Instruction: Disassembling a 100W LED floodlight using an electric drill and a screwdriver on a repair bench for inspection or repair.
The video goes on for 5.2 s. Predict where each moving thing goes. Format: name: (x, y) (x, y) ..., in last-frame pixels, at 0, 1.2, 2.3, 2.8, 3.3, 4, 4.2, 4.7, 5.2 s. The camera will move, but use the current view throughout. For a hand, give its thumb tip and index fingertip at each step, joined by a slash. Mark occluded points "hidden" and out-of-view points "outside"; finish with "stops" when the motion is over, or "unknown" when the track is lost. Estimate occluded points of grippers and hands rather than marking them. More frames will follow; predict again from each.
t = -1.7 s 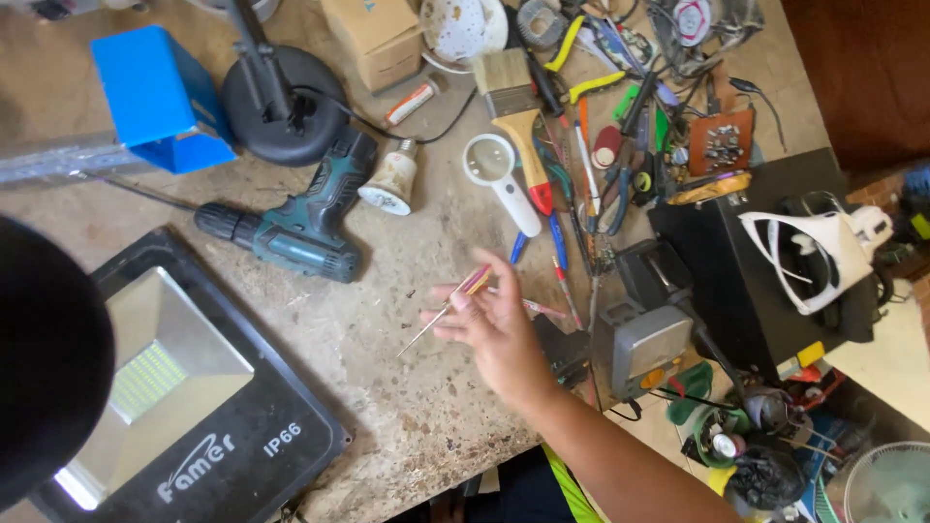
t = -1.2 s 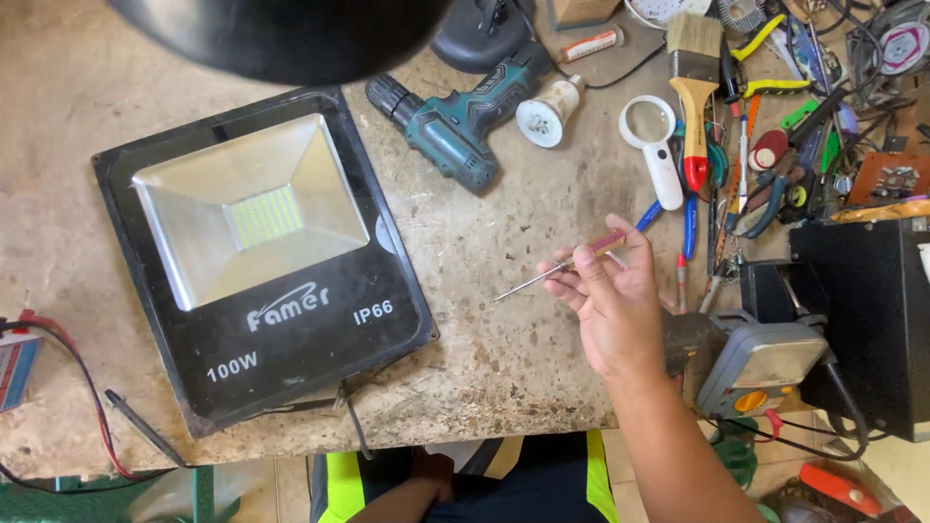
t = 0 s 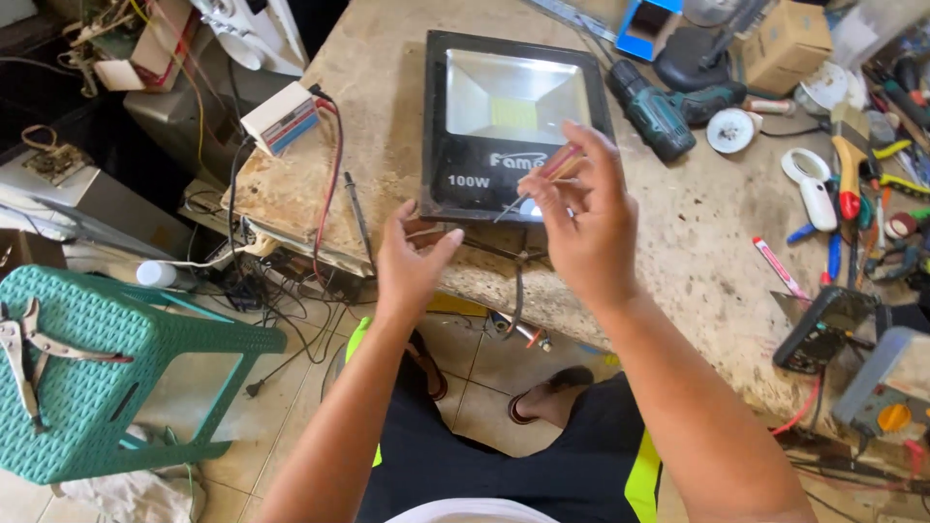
small red-handled screwdriver: (541, 177) (599, 241) (584, 255) (583, 260) (602, 278) (578, 261) (583, 265) stops
black 100W LED floodlight: (516, 131) (522, 147) (508, 145) (494, 140) (490, 148) stops
left hand: (452, 236)/(407, 207) (534, 277)/(522, 232) (543, 268)/(511, 243) (540, 257)/(538, 274) stops
right hand: (533, 182)/(571, 129) (576, 253)/(589, 240) (573, 267)/(582, 264) (579, 258)/(606, 285) (630, 267)/(650, 276) (576, 264)/(603, 275) (575, 266)/(603, 290) (575, 267)/(611, 291) (578, 270)/(616, 289)

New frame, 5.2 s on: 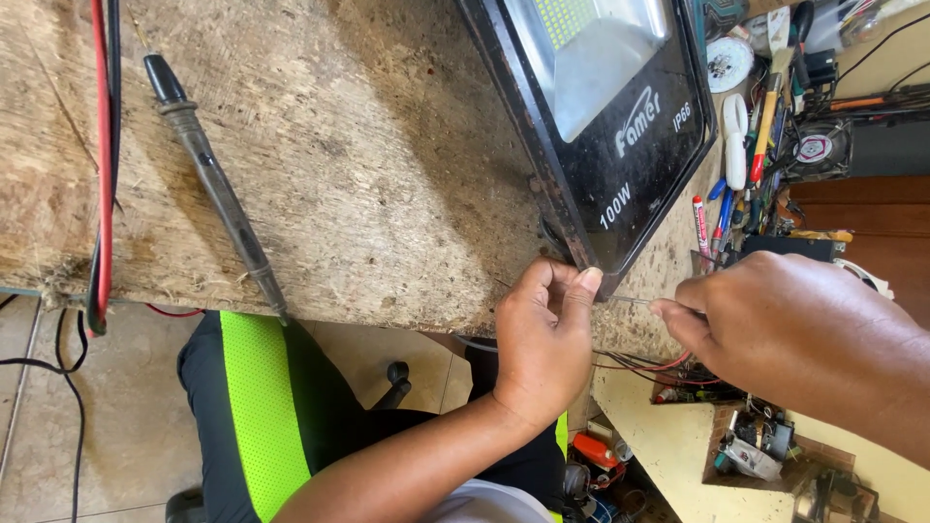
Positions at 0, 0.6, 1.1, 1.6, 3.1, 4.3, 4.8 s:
small red-handled screwdriver: (660, 302) (672, 303) (662, 301) (662, 305) (660, 285) hidden (703, 266)
black 100W LED floodlight: (593, 90) (590, 79) (589, 81) (591, 91) (599, 70) (603, 63) (603, 63)
left hand: (593, 276)/(585, 291) (591, 274)/(583, 290) (591, 269)/(584, 285) (590, 262)/(582, 285) (587, 259)/(577, 271) (576, 372)/(565, 365) (526, 194)/(583, 158)
right hand: (661, 313)/(710, 346) (675, 317)/(722, 350) (663, 306)/(642, 307) (676, 308)/(640, 310) (674, 309)/(652, 297) (653, 412)/(625, 373) unknown

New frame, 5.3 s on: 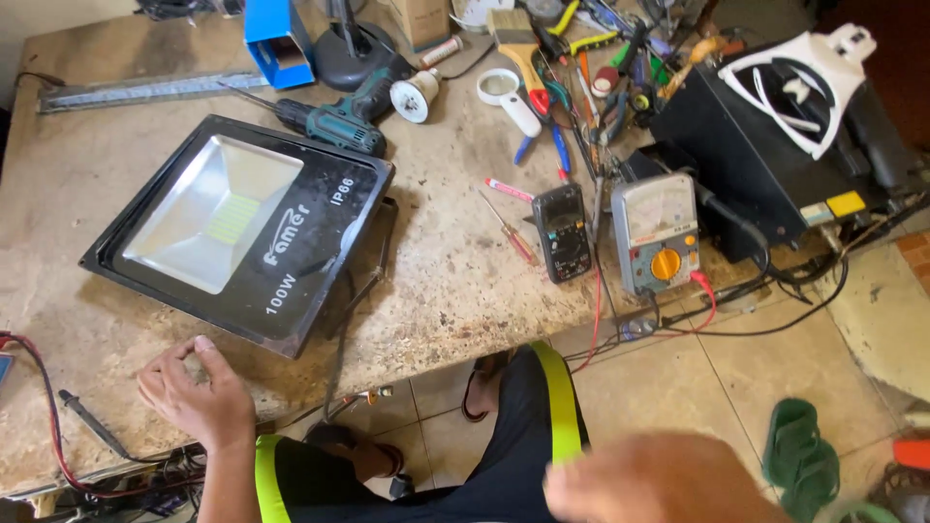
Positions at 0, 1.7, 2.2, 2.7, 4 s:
orange spray can with red nozzle: hidden outside outside hidden (344, 360)
right hand: outside/(546, 484) outside outside outside (321, 366)/(294, 329)

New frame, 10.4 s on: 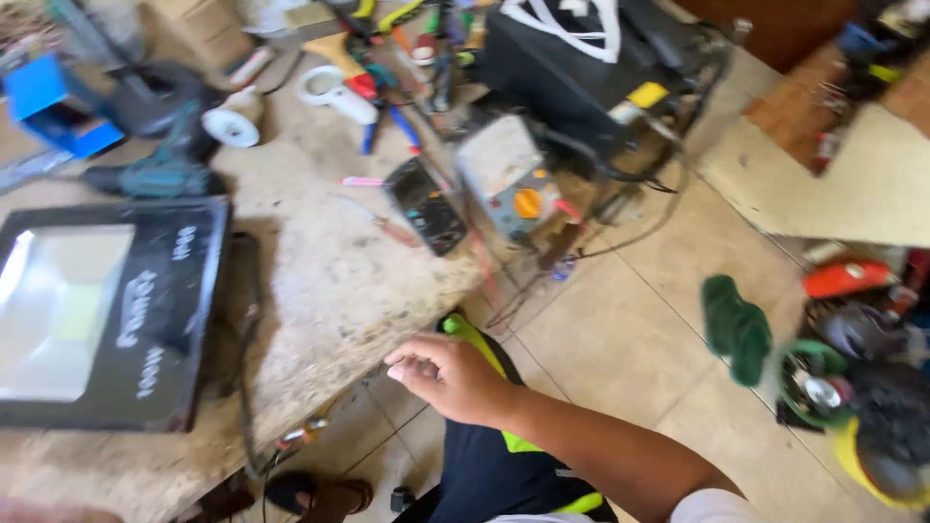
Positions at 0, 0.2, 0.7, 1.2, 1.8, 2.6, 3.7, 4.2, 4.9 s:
small red-handled screwdriver: (384, 224) (384, 224) (362, 214) (373, 259) (365, 316) (304, 280) (220, 210) (122, 310) outside
black 100W LED floodlight: (94, 312) (94, 312) (127, 344) (152, 334) (159, 316) (80, 361) outside outside outside
left hand: (40, 469)/(4, 447) outside outside outside/(21, 449) (6, 410)/(40, 430) outside outside outside outside
right hand: (400, 372)/(387, 367) (319, 351)/(316, 343) (363, 266)/(368, 224) (379, 270)/(375, 252) (372, 325)/(359, 312) (289, 298)/(273, 302) (167, 257)/(228, 242) (70, 349)/(146, 345) outside

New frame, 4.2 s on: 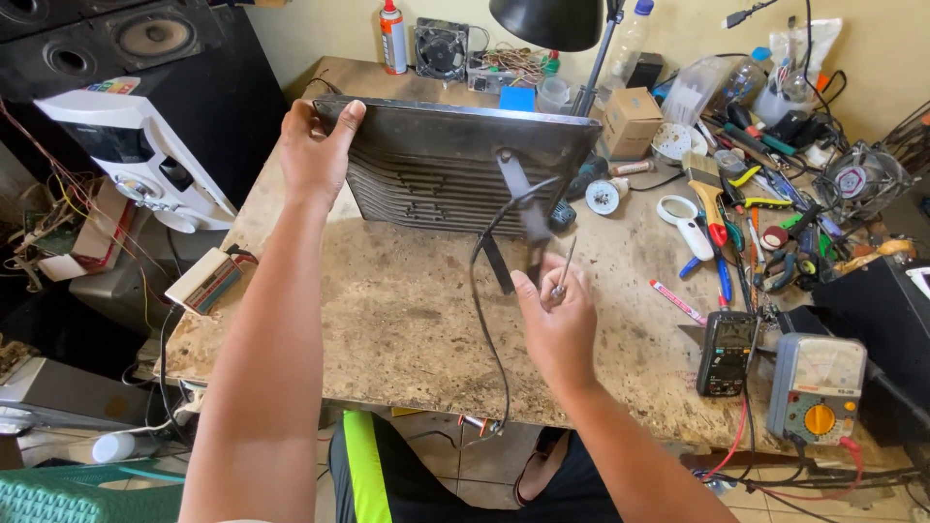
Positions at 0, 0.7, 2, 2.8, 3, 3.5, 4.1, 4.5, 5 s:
small red-handled screwdriver: (562, 279) (553, 191) (481, 208) (635, 417) (697, 421) (644, 424) (608, 403) (599, 401) (609, 392)
black 100W LED floodlight: (450, 164) (454, 160) (458, 167) (448, 242) (451, 262) (441, 293) (435, 300) (427, 306) (428, 311)
left hand: (363, 106)/(332, 122) (358, 100)/(326, 127) (362, 113)/(335, 126) (352, 229)/(325, 213) (362, 288)/(324, 256) (341, 359)/(312, 328) (322, 307)/(314, 350) (317, 314)/(312, 358) (322, 324)/(319, 368)
right hand: (513, 275)/(546, 305) (496, 195)/(525, 199) (442, 219)/(456, 230) (597, 409)/(613, 440) (665, 413)/(645, 436) (647, 440)/(637, 420) (614, 427)/(599, 403) (610, 423)/(594, 403) (610, 391)/(623, 422)

